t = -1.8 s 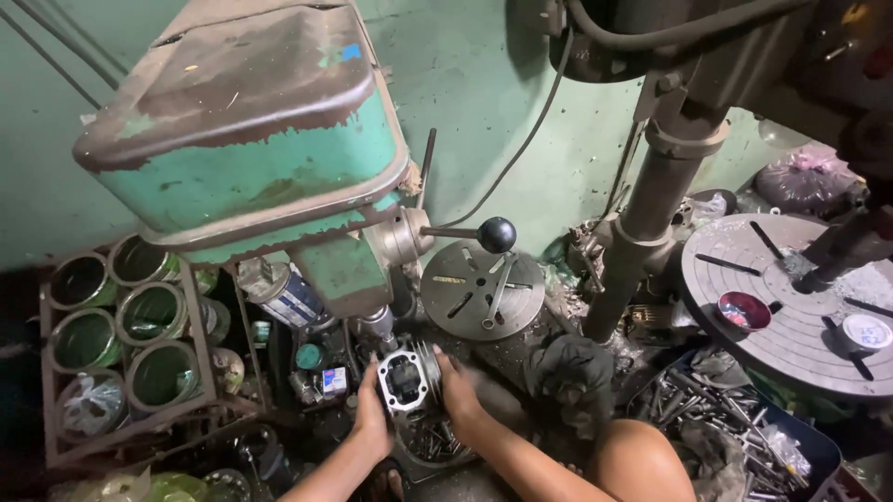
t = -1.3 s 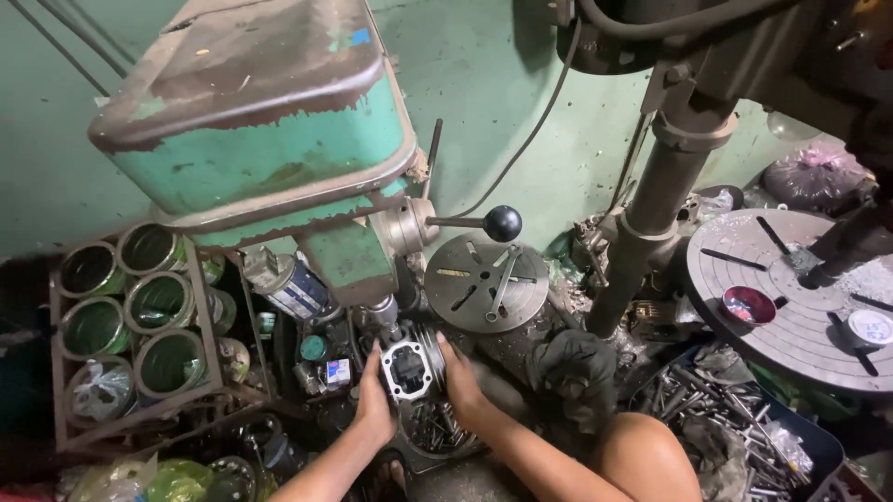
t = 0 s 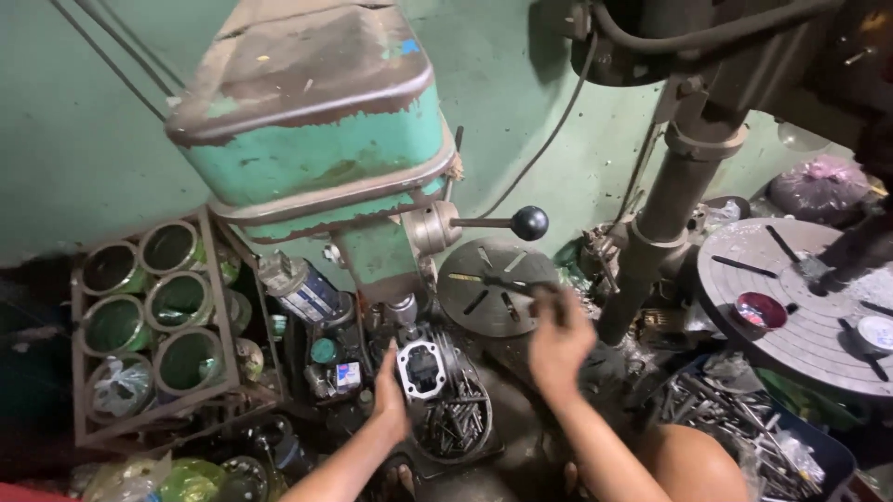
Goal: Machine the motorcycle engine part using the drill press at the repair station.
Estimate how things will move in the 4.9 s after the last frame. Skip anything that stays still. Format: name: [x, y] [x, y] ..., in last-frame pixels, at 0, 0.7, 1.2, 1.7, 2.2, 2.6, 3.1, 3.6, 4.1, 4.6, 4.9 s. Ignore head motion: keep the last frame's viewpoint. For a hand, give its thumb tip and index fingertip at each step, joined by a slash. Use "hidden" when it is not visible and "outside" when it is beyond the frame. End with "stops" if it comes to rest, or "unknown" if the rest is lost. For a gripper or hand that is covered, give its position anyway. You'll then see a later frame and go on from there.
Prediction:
long steel wrench: [527, 287] [400, 399] [482, 334] [468, 293] [473, 334] [465, 319] [469, 265] hidden hidden hidden hidden
left hand: [395, 345]/[418, 348] [396, 356]/[399, 342] [393, 345]/[419, 348] [394, 344]/[420, 350] [391, 342]/[396, 352] [392, 343]/[418, 349] [390, 346]/[413, 345] [391, 348]/[408, 349] [289, 250]/[236, 253] [377, 313]/[388, 326] [426, 300]/[406, 308]
right hand: [543, 293]/[541, 287] [397, 420]/[383, 410] [497, 329]/[464, 343] [472, 271]/[462, 288] [491, 319]/[452, 327] [486, 297]/[468, 320] [471, 250]/[457, 251] [437, 365]/[447, 342] [438, 361]/[444, 340] [439, 356]/[437, 346] [439, 347]/[459, 328]

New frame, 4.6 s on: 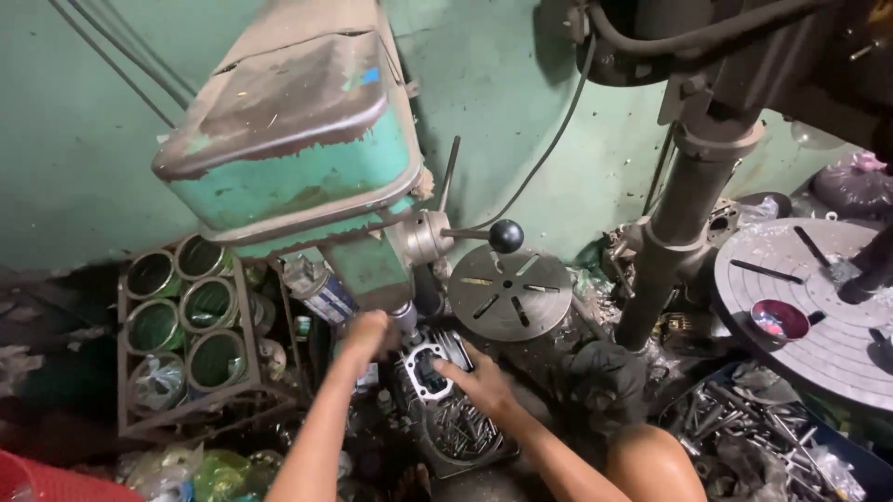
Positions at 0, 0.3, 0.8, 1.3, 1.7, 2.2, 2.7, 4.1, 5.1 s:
left hand: [382, 319]/[392, 331] [429, 306]/[413, 313] [432, 310]/[417, 311] [432, 308]/[420, 313] [429, 305]/[415, 308] [428, 304]/[410, 302] [426, 304]/[412, 303] [428, 306]/[418, 313] [414, 322]/[421, 322]
right hand: [434, 363]/[436, 352] [433, 354]/[460, 334] [446, 343]/[470, 341] [444, 338]/[444, 336] [447, 342]/[479, 347] [445, 338]/[447, 340] [443, 338]/[447, 340] [445, 337]/[478, 341] [466, 338]/[467, 356]

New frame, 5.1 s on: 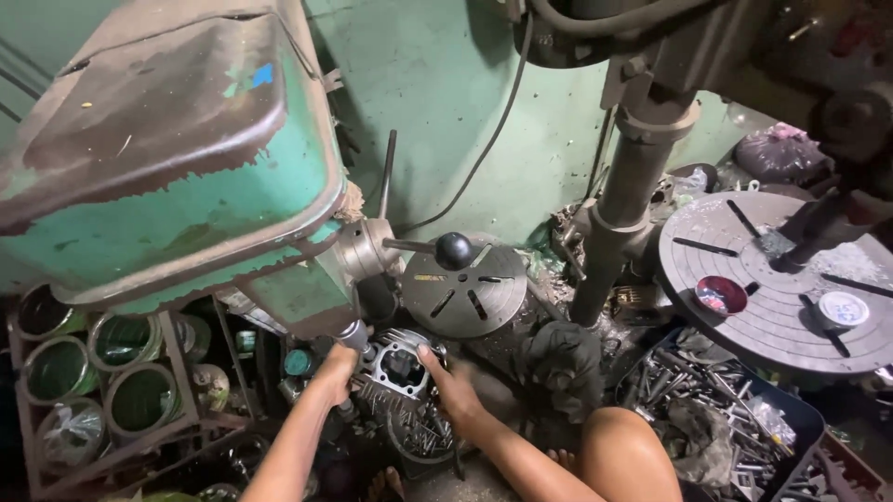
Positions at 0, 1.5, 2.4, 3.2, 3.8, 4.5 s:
right hand: [423, 349]/[426, 363] [416, 356]/[413, 379] [417, 351]/[418, 352] stops

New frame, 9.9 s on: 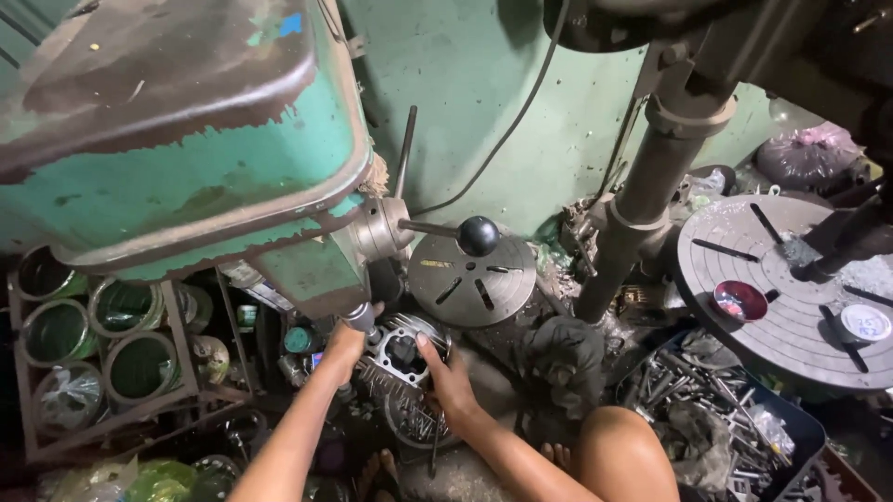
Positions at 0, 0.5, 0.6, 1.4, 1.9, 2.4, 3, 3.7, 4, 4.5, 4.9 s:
left hand: [383, 304]/[370, 300] [384, 304]/[368, 297] [384, 303]/[368, 299] [381, 301]/[373, 309] [377, 300]/[373, 321] [374, 299]/[360, 315] [367, 312]/[364, 323] [371, 301]/[361, 313] [378, 301]/[371, 304] [376, 304]/[366, 304] [368, 310]/[370, 319]
right hand: [423, 337]/[426, 337] [422, 338]/[425, 337] [422, 337]/[425, 337] [419, 339]/[419, 344] [422, 336]/[421, 359] [424, 333]/[419, 342] [427, 339]/[420, 344] [425, 343]/[422, 341] [427, 340]/[422, 342] [427, 339]/[423, 339] [424, 339]/[417, 344]

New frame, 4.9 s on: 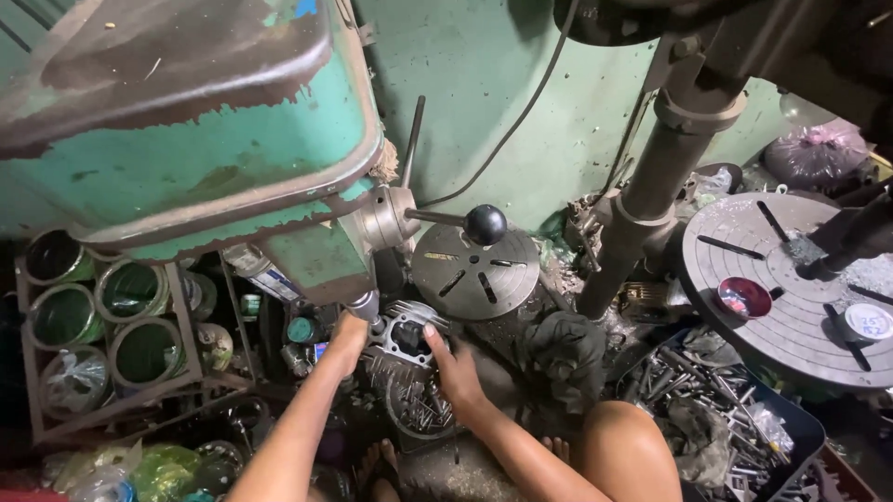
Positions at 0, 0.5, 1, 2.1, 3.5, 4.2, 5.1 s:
left hand: [372, 301]/[373, 310] [371, 301]/[371, 310] [378, 288]/[372, 292] [376, 289]/[369, 300] [380, 286]/[360, 287] [384, 288]/[370, 290] [383, 287]/[368, 287]

